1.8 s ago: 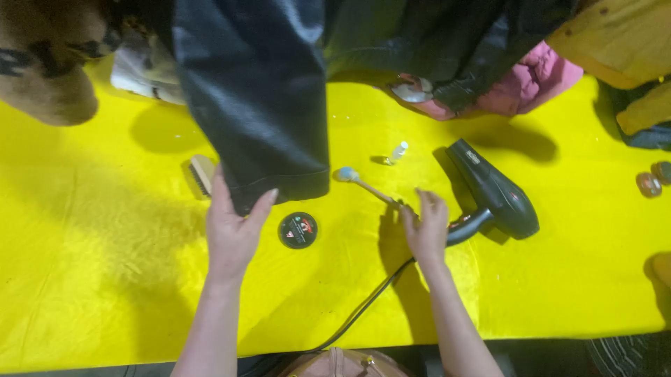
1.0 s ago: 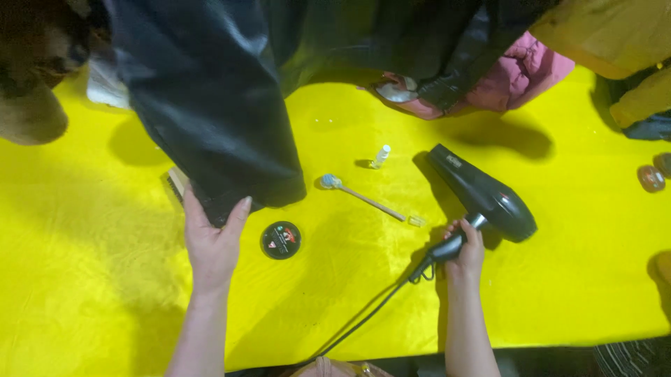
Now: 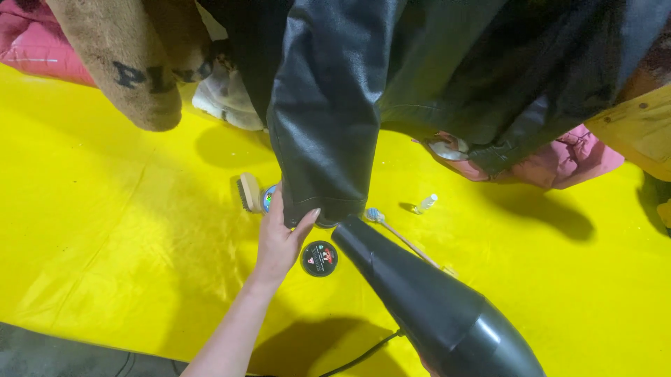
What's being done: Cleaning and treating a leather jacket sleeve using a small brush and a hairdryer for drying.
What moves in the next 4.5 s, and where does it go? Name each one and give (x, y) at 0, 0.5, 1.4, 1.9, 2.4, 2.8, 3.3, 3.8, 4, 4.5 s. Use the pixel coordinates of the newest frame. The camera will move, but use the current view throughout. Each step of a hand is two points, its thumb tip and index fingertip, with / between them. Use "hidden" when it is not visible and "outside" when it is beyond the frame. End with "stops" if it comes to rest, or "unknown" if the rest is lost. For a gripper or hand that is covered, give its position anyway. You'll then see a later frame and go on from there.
black leather jacket sleeve: (328, 110) (329, 110) (272, 118) (309, 123) (293, 119) (276, 115) (272, 105) (264, 105) (257, 106) (254, 108)
black hair dryer: (446, 314) (462, 297) (503, 274) (461, 269) (466, 266) (460, 262) (395, 273) (498, 219) (495, 193) (580, 167)
left hand: (319, 210)/(291, 179) (318, 213)/(293, 177) (274, 208)/(282, 213) (239, 210)/(275, 189) (266, 231)/(204, 188) (212, 207)/(237, 189) (249, 204)/(238, 189) (208, 200)/(214, 184) (198, 207)/(201, 189) (197, 209)/(200, 196)
right hand: (417, 358)/(420, 356) (407, 292)/(410, 316) (426, 290)/(425, 303) (399, 293)/(412, 270) (402, 286)/(402, 288) (398, 280)/(397, 284) (390, 278)/(402, 269) (415, 242)/(411, 251) (426, 230)/(423, 236) (471, 209)/(486, 201)

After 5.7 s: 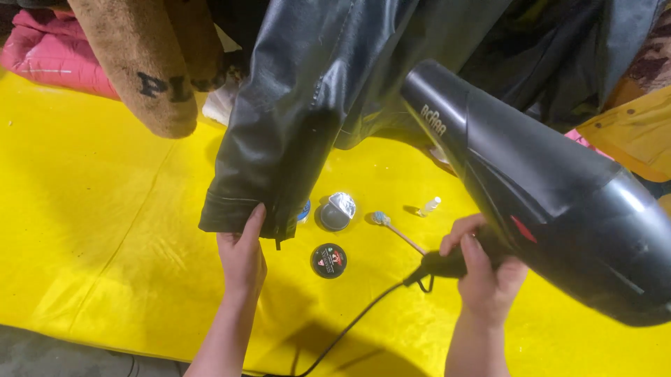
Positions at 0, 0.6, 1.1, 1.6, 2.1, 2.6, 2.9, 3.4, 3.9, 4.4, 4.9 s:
black leather jacket sleeve: (288, 115) (296, 115) (301, 113) (304, 111) (300, 119) (305, 118) (294, 120) (281, 123) (288, 126) (306, 124) (321, 127)
black hair dryer: (545, 204) (506, 239) (562, 223) (519, 240) (492, 260) (566, 239) (586, 262) (525, 242) (523, 256) stops
wooden-handled brush with blue and white head: (403, 237) (403, 237) (403, 237) (403, 237) (403, 237) (403, 237) (403, 237) (403, 237) (403, 237) (425, 231) (345, 214)
left hand: (262, 206)/(244, 190) (267, 207)/(252, 192) (273, 208)/(256, 192) (276, 211)/(263, 195) (276, 210)/(262, 195) (278, 213)/(263, 200) (267, 207)/(249, 197) (258, 212)/(239, 198) (268, 208)/(251, 198) (280, 214)/(264, 204) (296, 226)/(294, 214)
right hand: (459, 240)/(453, 252) (440, 266)/(438, 278) (476, 258)/(469, 261) (452, 273)/(450, 286) (438, 283)/(438, 282) (500, 273)/(508, 256) (546, 277)/(537, 278) (509, 257)/(502, 261) (469, 275)/(491, 263) (432, 256)/(431, 246) (379, 223)/(375, 216)

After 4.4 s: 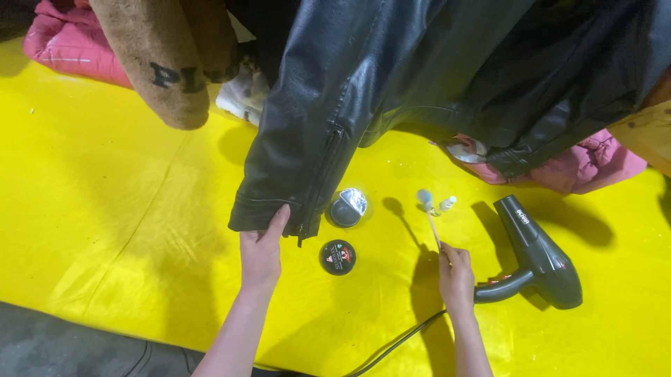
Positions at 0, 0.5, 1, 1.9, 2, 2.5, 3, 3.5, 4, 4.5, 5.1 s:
black leather jacket sleeve: (315, 115) (330, 119) (330, 117) (332, 114) (330, 112) (324, 120) (325, 121) (330, 116) (331, 117) (324, 119) (298, 126)
wooden-handled brush with blue and white head: (434, 230) (354, 209) (362, 125) (389, 85) (326, 158) (338, 128) (396, 77) (332, 176) (375, 115) (374, 92) (405, 237)
left hand: (285, 207)/(271, 196) (302, 219)/(300, 207) (300, 220)/(301, 210) (299, 219)/(298, 207) (296, 216)/(295, 205) (291, 220)/(288, 206) (293, 221)/(287, 207) (297, 215)/(296, 204) (299, 212)/(297, 205) (296, 217)/(292, 205) (265, 204)/(263, 193)
right hand: (442, 254)/(441, 243) (387, 219)/(382, 212) (396, 148)/(389, 149) (407, 130)/(397, 122) (376, 160)/(359, 157) (384, 145)/(368, 138) (407, 123)/(396, 115) (383, 172)/(373, 172) (402, 144)/(393, 132) (400, 132)/(391, 126) (420, 261)/(415, 247)

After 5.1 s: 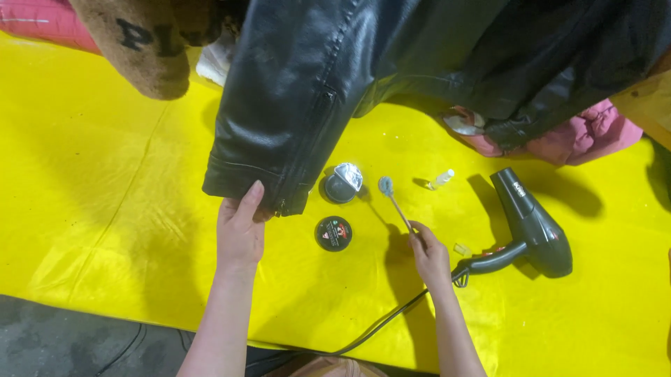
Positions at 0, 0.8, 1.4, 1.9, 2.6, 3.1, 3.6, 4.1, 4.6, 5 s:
black leather jacket sleeve: (291, 96) (300, 94) (310, 98) (303, 96) (307, 90) (302, 90) (309, 94) (353, 85) (405, 99) (374, 91)
wooden-handled brush with blue and white head: (402, 214) (385, 208) (378, 108) (313, 116) (395, 25) (322, 164) (328, 179) (377, 162) (455, 142) (443, 161)
left hand: (258, 183)/(255, 170) (267, 176)/(269, 175) (282, 199)/(283, 197) (273, 200)/(274, 196) (274, 200)/(269, 191) (263, 194)/(262, 185) (265, 202)/(261, 195) (326, 222)/(341, 201) (324, 194)/(319, 157) (345, 199)/(331, 167)
right hand: (416, 237)/(411, 223) (401, 230)/(398, 221) (393, 148)/(384, 137) (362, 137)/(346, 126) (408, 84)/(397, 71) (377, 168)/(355, 158) (380, 183)/(359, 171) (368, 204)/(378, 156) (410, 188)/(409, 172) (442, 183)/(431, 168)

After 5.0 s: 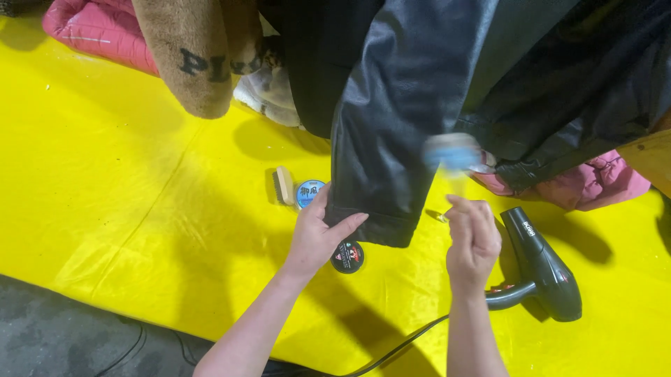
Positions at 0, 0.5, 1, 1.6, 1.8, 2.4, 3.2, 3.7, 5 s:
black leather jacket sleeve: (398, 120) (395, 118) (392, 116) (382, 114) (382, 119) (375, 129) (366, 127) (352, 123) (340, 104)
wooden-handled brush with blue and white head: (458, 188) (389, 200) (435, 170) (425, 197) (411, 224) (465, 203) (381, 198) (373, 169) (328, 178)
left hand: (364, 216)/(352, 186) (361, 213)/(348, 186) (359, 212)/(347, 183) (353, 204)/(336, 171) (354, 206)/(336, 172) (333, 197)/(321, 169) (309, 181)/(344, 184) (307, 210)/(313, 189) (300, 197)/(268, 179)
right hand: (456, 209)/(447, 194) (434, 198)/(428, 200) (451, 194)/(446, 197) (450, 220)/(450, 214) (433, 237)/(435, 230) (470, 226)/(466, 223) (402, 217)/(396, 211) (409, 183)/(402, 177) (347, 199)/(354, 179)

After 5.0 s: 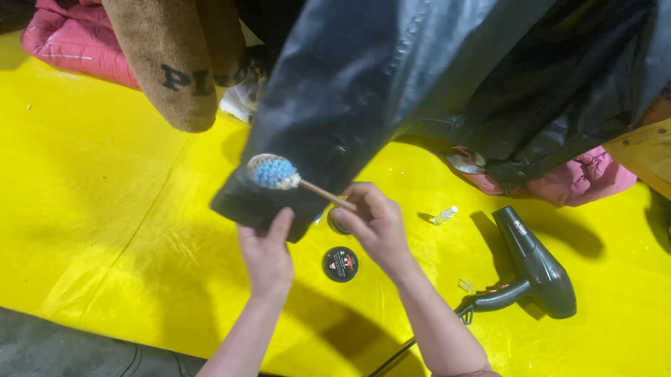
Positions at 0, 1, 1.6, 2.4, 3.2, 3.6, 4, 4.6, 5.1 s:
black leather jacket sleeve: (325, 115) (285, 108) (292, 109) (295, 105) (298, 112) (303, 108) (328, 120) (340, 137) (296, 131)
wooden-handled brush with blue and white head: (317, 191) (437, 39) (400, 57) (377, 108) (374, 134) (341, 200) (386, 207) (401, 242) (406, 248)
left hand: (290, 210)/(256, 194) (242, 198)/(214, 189) (251, 200)/(225, 192) (253, 198)/(229, 186) (257, 201)/(233, 188) (275, 213)/(253, 195) (294, 226)/(283, 206) (303, 218)/(302, 200) (266, 208)/(263, 193)
right hand: (337, 211)/(342, 191) (446, 85)/(445, 81) (425, 101)/(423, 95) (411, 138)/(408, 131) (415, 166)/(407, 152) (378, 225)/(369, 219) (401, 236)/(397, 229) (407, 271)/(402, 264) (415, 277)/(407, 271)

